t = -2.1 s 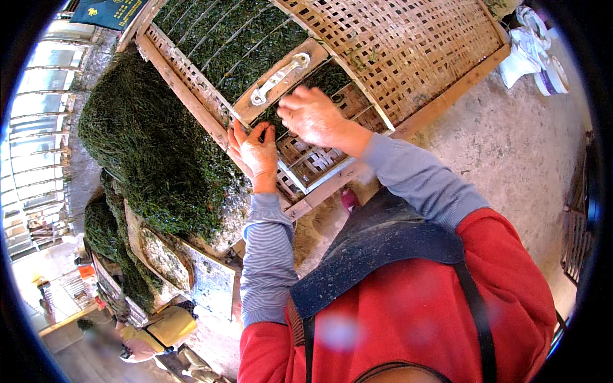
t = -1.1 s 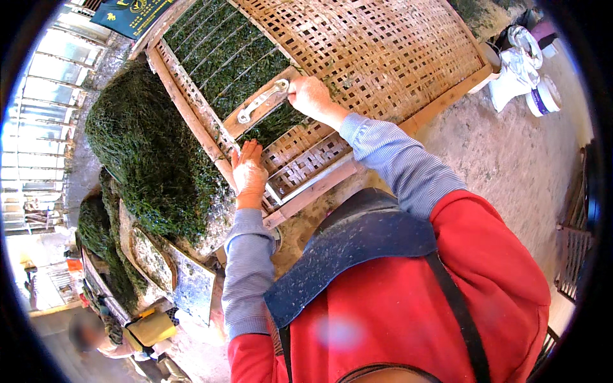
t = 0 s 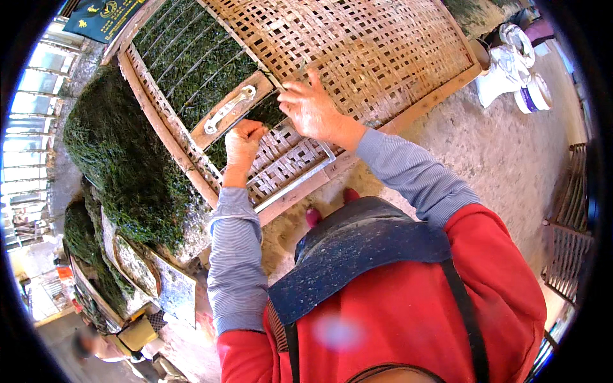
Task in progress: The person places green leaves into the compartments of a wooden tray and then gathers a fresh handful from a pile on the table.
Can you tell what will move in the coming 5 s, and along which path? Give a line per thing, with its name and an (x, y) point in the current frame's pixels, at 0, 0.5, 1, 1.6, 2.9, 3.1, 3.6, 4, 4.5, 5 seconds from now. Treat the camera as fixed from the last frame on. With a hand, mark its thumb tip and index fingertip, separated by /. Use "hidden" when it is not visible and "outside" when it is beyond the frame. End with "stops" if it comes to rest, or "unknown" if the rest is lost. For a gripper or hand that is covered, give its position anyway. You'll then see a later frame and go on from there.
wooden press block with white handle: (231, 110) (231, 110) (231, 110) (247, 132) stops
bunch of green seaweed strands: hidden hidden hidden hidden (153, 195) (137, 197) (79, 211) (75, 201) (100, 217) (144, 211)
left hand: (264, 130)/(261, 126) (248, 123)/(244, 118) (234, 148)/(231, 146) (245, 152)/(216, 128) (148, 218)/(140, 205) (152, 220)/(138, 206) (58, 211)/(68, 188) (124, 208)/(127, 198) (116, 239)/(113, 216) (132, 216)/(141, 215)
right hand: (292, 115)/(289, 110) (282, 129)/(267, 117) (247, 141)/(249, 134) (248, 141)/(247, 133) (155, 192)/(150, 186) (138, 193)/(133, 189) (70, 203)/(65, 201) (56, 188)/(51, 186) (88, 215)/(85, 213) (139, 200)/(141, 188)

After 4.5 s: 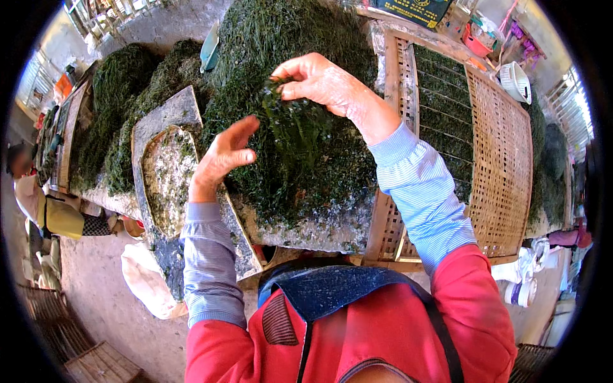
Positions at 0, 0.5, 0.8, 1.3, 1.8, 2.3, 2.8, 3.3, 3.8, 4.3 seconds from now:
bunch of green seaweed strands: (292, 120) (290, 163) (273, 162) (286, 102) (278, 165) (278, 151) (230, 104) (219, 73) (272, 207) (226, 136)
left hand: (258, 158)/(255, 126) (270, 151)/(284, 163) (264, 116)/(285, 127) (251, 46)/(278, 49) (261, 120)/(274, 121) (251, 108)/(260, 118) (202, 41)/(234, 37) (168, 14)/(210, 16) (244, 159)/(264, 165) (203, 123)/(221, 116)
right hand: (279, 94)/(266, 83) (300, 150)/(308, 140) (270, 197)/(278, 190) (343, 135)/(323, 134) (297, 198)/(299, 196) (291, 148)/(292, 126) (299, 207)/(293, 199) (249, 140)/(255, 113) (264, 174)/(266, 170) (300, 214)/(293, 203)

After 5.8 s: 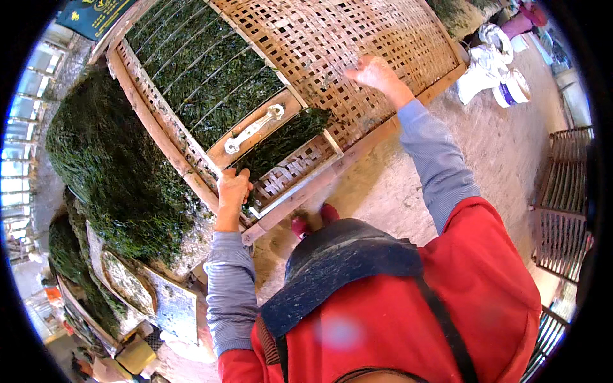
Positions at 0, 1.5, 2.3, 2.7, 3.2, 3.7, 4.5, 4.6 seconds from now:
bunch of green seaweed strands: (283, 144) (265, 167) (257, 165) (260, 159) (277, 145) (271, 148) (276, 147) (276, 147)
left hand: (247, 169)/(246, 178) (179, 156)/(178, 149) (183, 180)/(180, 170) (233, 181)/(236, 168) (246, 193)/(250, 177) (228, 195)/(222, 176) (229, 170)/(230, 161) (236, 176)/(236, 168)
right hand: (349, 73)/(355, 73) (285, 137)/(295, 144) (278, 137)/(288, 143) (271, 137)/(278, 142) (274, 169)/(260, 162) (264, 192)/(245, 175) (262, 187)/(251, 180) (264, 186)/(251, 179)

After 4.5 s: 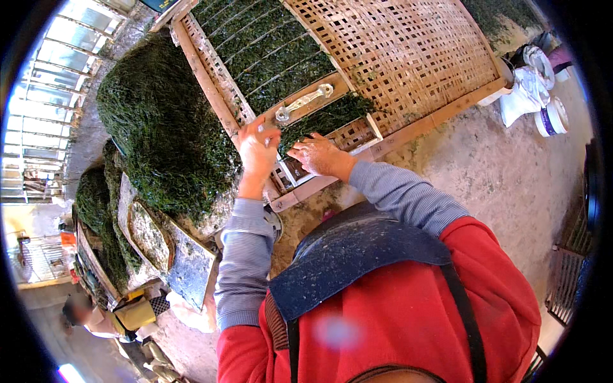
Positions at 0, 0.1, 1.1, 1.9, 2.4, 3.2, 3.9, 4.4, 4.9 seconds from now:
left hand: (274, 138)/(277, 130) (280, 146)/(281, 139) (291, 148)/(292, 146) (234, 150)/(234, 144) (276, 126)/(271, 115) (313, 144)/(315, 128) (323, 133)/(322, 110) (348, 132)/(349, 115) (345, 112)/(342, 109)
right hand: (303, 161)/(293, 154) (304, 160)/(293, 153) (312, 144)/(308, 135) (299, 163)/(295, 145) (320, 135)/(318, 131) (354, 117)/(357, 114) (369, 113)/(359, 88) (345, 104)/(342, 100) (359, 109)/(353, 106)

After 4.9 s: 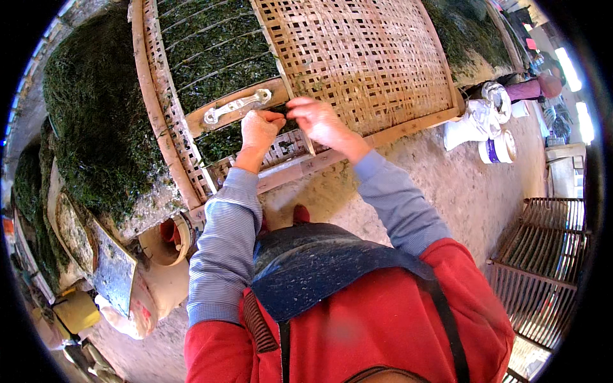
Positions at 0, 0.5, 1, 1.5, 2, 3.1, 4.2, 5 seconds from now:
left hand: (283, 121)/(280, 117) (283, 126)/(281, 123) (210, 145)/(211, 138) (209, 172)/(206, 170) (223, 155)/(235, 141) (186, 157)/(190, 138) (208, 171)/(200, 166) (214, 167)/(221, 153)
right hand: (299, 120)/(292, 116) (297, 117)/(294, 108) (284, 125)/(283, 123) (247, 152)/(248, 151) (275, 122)/(266, 115) (251, 153)/(230, 148) (224, 148)/(229, 142) (251, 99)/(249, 92)

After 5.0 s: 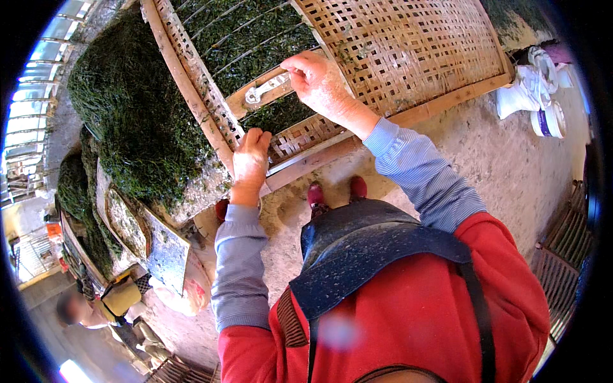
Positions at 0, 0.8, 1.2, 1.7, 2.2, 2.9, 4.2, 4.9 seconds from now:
wooden press block with white handle: (276, 84) (291, 112) stops
bunch of green seaweed strands: hidden hidden hidden (170, 165) (156, 157) (83, 175) (96, 179) (99, 178)
left hand: (263, 146)/(268, 131) (293, 125)/(272, 94) (297, 124)/(275, 94) (193, 209)/(188, 203) (146, 194)/(143, 189) (83, 147)/(103, 157) (68, 145)/(73, 144) (69, 171)/(75, 165)
right hand: (291, 74)/(287, 67) (298, 117)/(286, 92) (248, 87)/(241, 50) (196, 174)/(165, 162) (161, 155)/(160, 150) (76, 167)/(76, 164) (76, 185)/(80, 158) (131, 178)/(130, 174)

